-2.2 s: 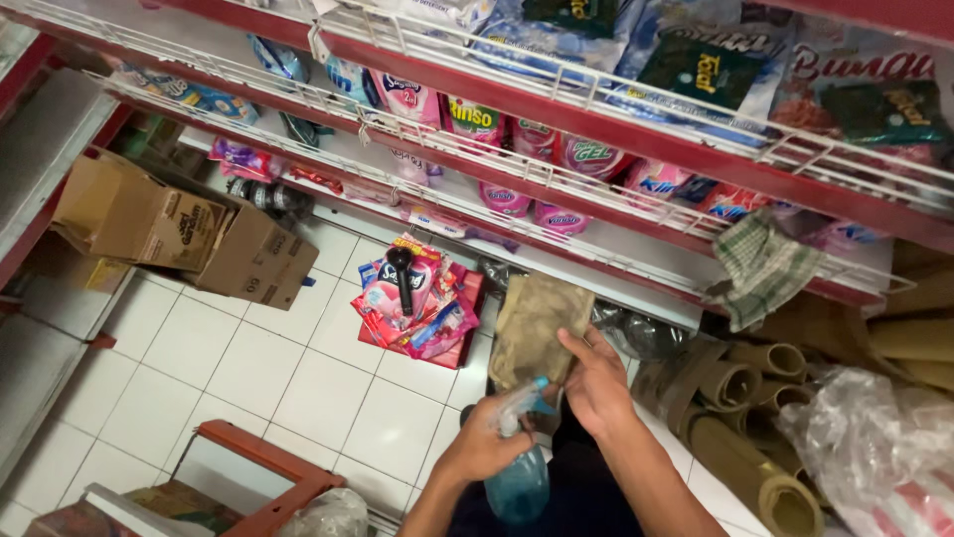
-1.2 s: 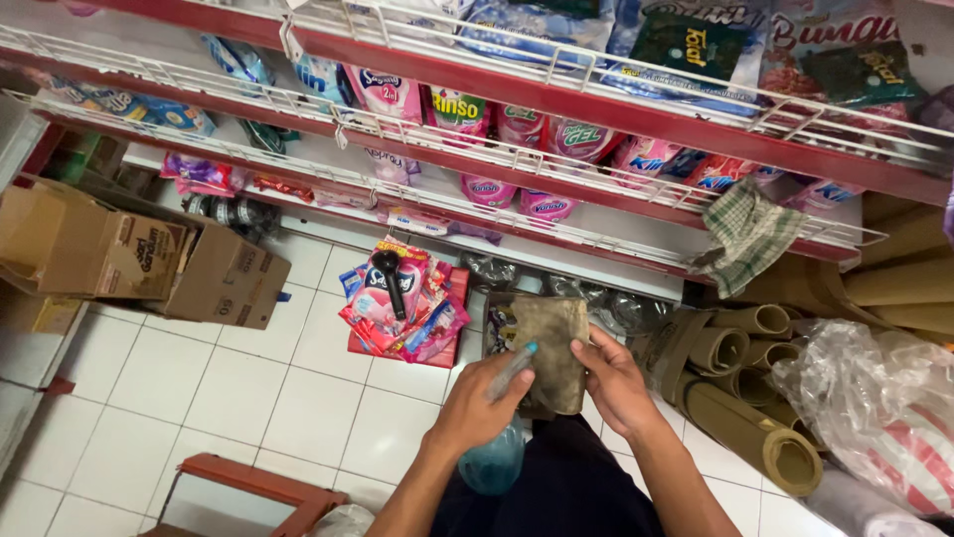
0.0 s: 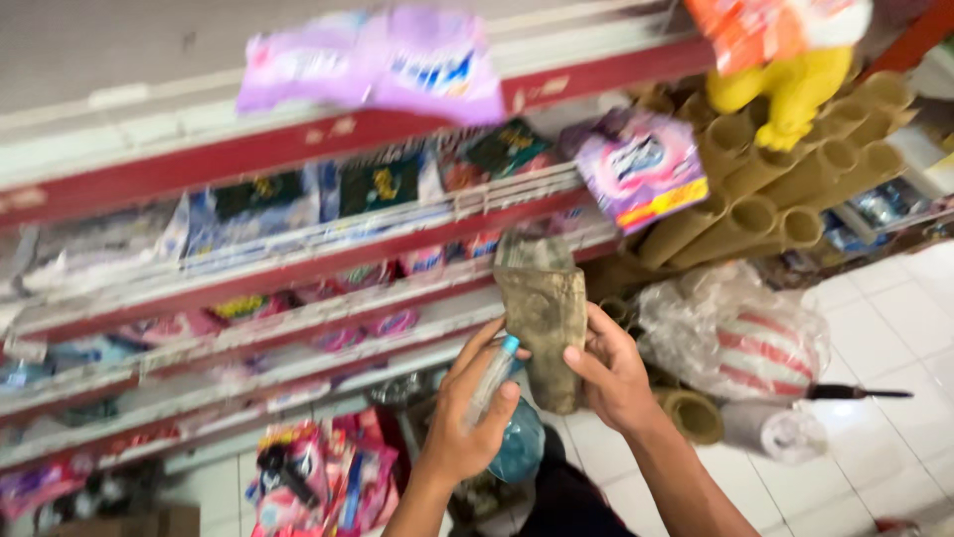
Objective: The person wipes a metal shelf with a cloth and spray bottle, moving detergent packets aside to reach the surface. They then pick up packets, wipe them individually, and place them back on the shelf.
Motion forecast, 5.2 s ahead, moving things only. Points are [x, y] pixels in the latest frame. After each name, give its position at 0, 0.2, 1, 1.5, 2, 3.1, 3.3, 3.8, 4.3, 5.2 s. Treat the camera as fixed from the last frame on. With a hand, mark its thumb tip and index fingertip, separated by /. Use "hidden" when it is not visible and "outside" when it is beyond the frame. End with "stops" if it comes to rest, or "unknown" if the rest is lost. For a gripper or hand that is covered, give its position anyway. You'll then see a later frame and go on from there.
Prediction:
blue spray bottle: [511, 430] [616, 361] [745, 136] [518, 171] [627, 176] [670, 124] [674, 121] [697, 113] [717, 111] [599, 110]
dirty olive-brown cloth: [544, 331] [633, 256] [890, 46] [582, 99] [679, 20] outside outside outside outside outside
orange Daia detergent packets: [775, 27] [775, 27] [760, 10] [433, 51] [323, 76] stops
left hand: [515, 383]/[520, 353] [626, 308]/[622, 281] [810, 48]/[792, 13] [501, 62]/[469, 34] [633, 85]/[605, 90] outside/[638, 47] outside/[645, 43] outside/[676, 29] outside/[699, 23] [646, 69]/[626, 44]
right hand: [568, 350]/[557, 301] [646, 299]/[641, 245] [855, 28]/outside [570, 53]/[560, 7] [693, 12]/outside outside outside outside outside outside

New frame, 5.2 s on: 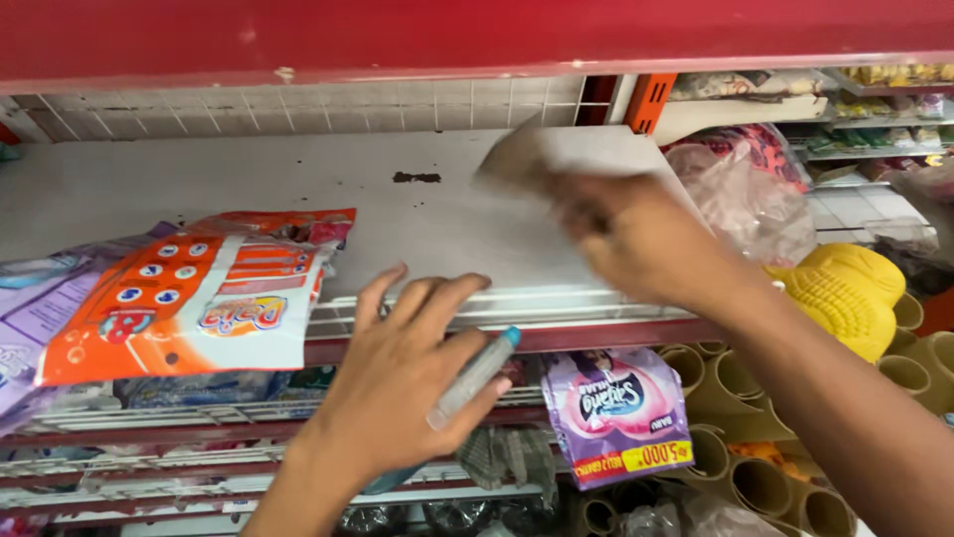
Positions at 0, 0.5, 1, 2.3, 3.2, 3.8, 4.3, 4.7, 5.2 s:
blue spray bottle: [432, 433] [452, 391] [450, 385] [490, 387] [496, 384] [549, 353] [531, 349] [484, 387] [441, 361]
dirty olive-brown cloth: [522, 164] [505, 200] [544, 218] [442, 243] [564, 245] [563, 224] [541, 183] [558, 178] [572, 183]
left hand: [502, 390]/[492, 348] [470, 396]/[471, 348] [459, 396]/[465, 338] [499, 399]/[510, 343] [513, 385]/[519, 335] [563, 370]/[549, 332] [544, 376]/[555, 340] [560, 371]/[572, 327] [537, 329]/[562, 270]
right hand: [585, 221]/[548, 192] [513, 211]/[519, 228] [610, 242]/[553, 234] [513, 263]/[480, 278] [648, 257]/[592, 276] [611, 229]/[562, 213] [606, 208]/[543, 193] [574, 209]/[564, 188] [628, 197]/[576, 192]

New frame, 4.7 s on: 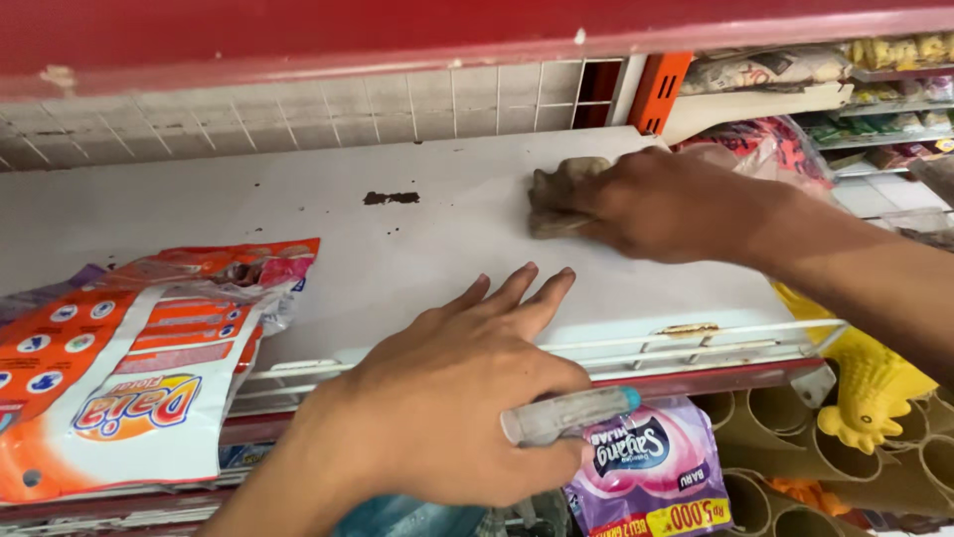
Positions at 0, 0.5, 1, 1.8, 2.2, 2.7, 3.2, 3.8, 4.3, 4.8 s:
blue spray bottle: [477, 485] [423, 447] [434, 457] [416, 484] [374, 480] [279, 519] [260, 516] outside outside [503, 529]
dirty olive-brown cloth: [563, 198] [581, 205] [482, 236] [457, 228] [424, 268] [416, 321] [400, 324] [365, 373] [427, 311] [811, 445]
orange Daia detergent packets: [142, 365] [142, 365] [142, 365] [142, 365] [142, 365] [142, 365] [142, 365] [142, 365] [139, 347] [591, 348]
left hand: [574, 468]/[586, 398] [543, 411]/[571, 318] [532, 435]/[546, 292] [522, 428]/[548, 288] [405, 499]/[413, 355] [312, 524]/[299, 388] [283, 524]/[291, 393] outside/[124, 496] outside/[116, 485] outside/[544, 438]
right hand: [583, 235]/[570, 208] [648, 221]/[586, 217] [507, 232]/[455, 218] [476, 233]/[449, 223] [491, 307]/[453, 307] [459, 330]/[390, 341] [442, 340]/[400, 351] [367, 383]/[373, 337] [289, 401]/[242, 369] [757, 405]/[742, 356]

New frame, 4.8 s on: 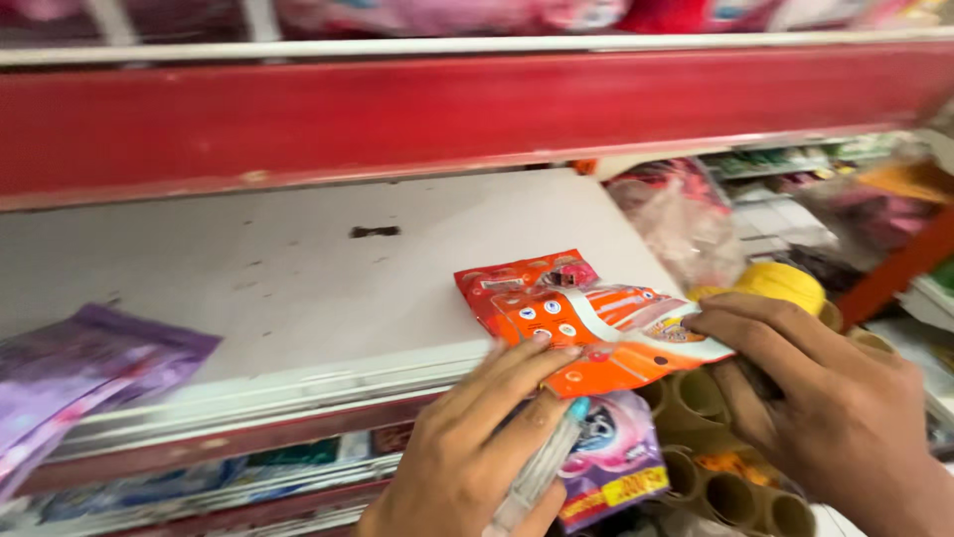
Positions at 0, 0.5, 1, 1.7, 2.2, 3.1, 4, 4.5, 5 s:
blue spray bottle: [537, 477] [571, 472] outside outside [400, 495] outside outside outside outside
dirty olive-brown cloth: [753, 380] [719, 426] [248, 470] [300, 483] [556, 470] outside [188, 512] [157, 339] [232, 324]
orange Daia detergent packets: [596, 321] [689, 327] [604, 293] [502, 251] stops
purple So Klin detergent packets: [82, 380] [82, 380] [82, 380] [291, 349] [484, 338] [451, 313] stops
left hand: [555, 484]/[565, 396] [579, 487]/[629, 405] outside outside/[140, 475] [419, 464]/[412, 390] outside outside [58, 430]/[95, 457] [55, 428]/[63, 474]
right hand: [712, 359]/[700, 321] [668, 437]/[723, 431] [187, 495]/[175, 414] [298, 418]/[260, 374] [566, 416]/[644, 398] outside [214, 515]/[205, 453] [231, 314]/[144, 293] [298, 322]/[249, 308]

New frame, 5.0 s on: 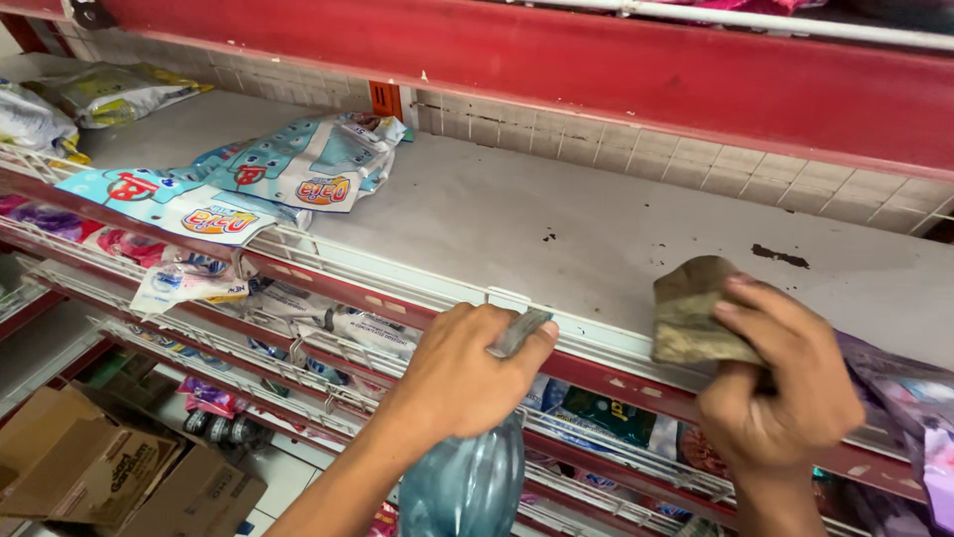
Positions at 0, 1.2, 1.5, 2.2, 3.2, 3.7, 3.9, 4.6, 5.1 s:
blue spray bottle: [465, 462] [404, 348] [403, 335] [411, 337] [316, 336] [428, 370] [501, 386] [396, 360] [470, 365]
dirty olive-brown cloth: [698, 313] [455, 224] [539, 252] [435, 202] [430, 162] [484, 243] [584, 257] [439, 219] [578, 253]
left hand: [553, 330]/[520, 358] [441, 347]/[450, 303] [427, 331]/[433, 298] [439, 335]/[448, 294] [349, 332]/[359, 298] [457, 372]/[470, 336] [521, 390]/[530, 352] [428, 357]/[434, 322] [486, 371]/[498, 330]
right hand: [760, 338]/[733, 310] [475, 261]/[450, 255] [593, 303]/[556, 299] [461, 231]/[416, 224] [408, 203]/[407, 211] [534, 276]/[502, 278] [614, 302]/[587, 298] [450, 239]/[431, 234] [606, 265]/[581, 270]

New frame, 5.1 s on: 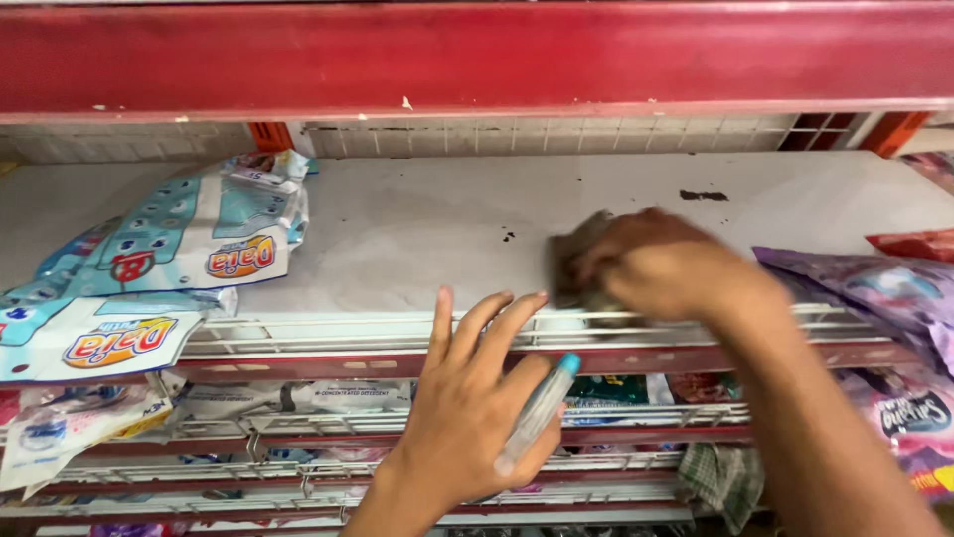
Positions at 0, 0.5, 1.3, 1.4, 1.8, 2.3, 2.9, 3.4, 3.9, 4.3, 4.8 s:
blue spray bottle: [534, 421] [519, 433] [346, 452] [351, 462] [359, 445] [361, 441] [352, 436] [368, 429] [378, 416] [558, 425] [567, 430]
dirty olive-brown cloth: [578, 261] [659, 248] [439, 250] [437, 250] [316, 237] [320, 278] [321, 281] [310, 262] [325, 269] [605, 271] [602, 279]
left hand: [552, 420]/[546, 373] [552, 417]/[548, 382] [378, 411]/[368, 377] [380, 408]/[370, 378] [391, 398]/[383, 366] [384, 412]/[373, 383] [376, 411]/[372, 374] [388, 402]/[383, 368] [406, 395]/[396, 361] [579, 430]/[575, 381] [588, 430]/[596, 380]
right hand: [615, 266]/[583, 275] [634, 242]/[635, 238] [448, 240]/[400, 238] [433, 229]/[401, 230] [352, 272]/[333, 272] [376, 319]/[319, 316] [379, 305]/[364, 323] [331, 307]/[292, 306] [396, 285]/[373, 300] [662, 291]/[632, 304] [622, 286]/[582, 279]

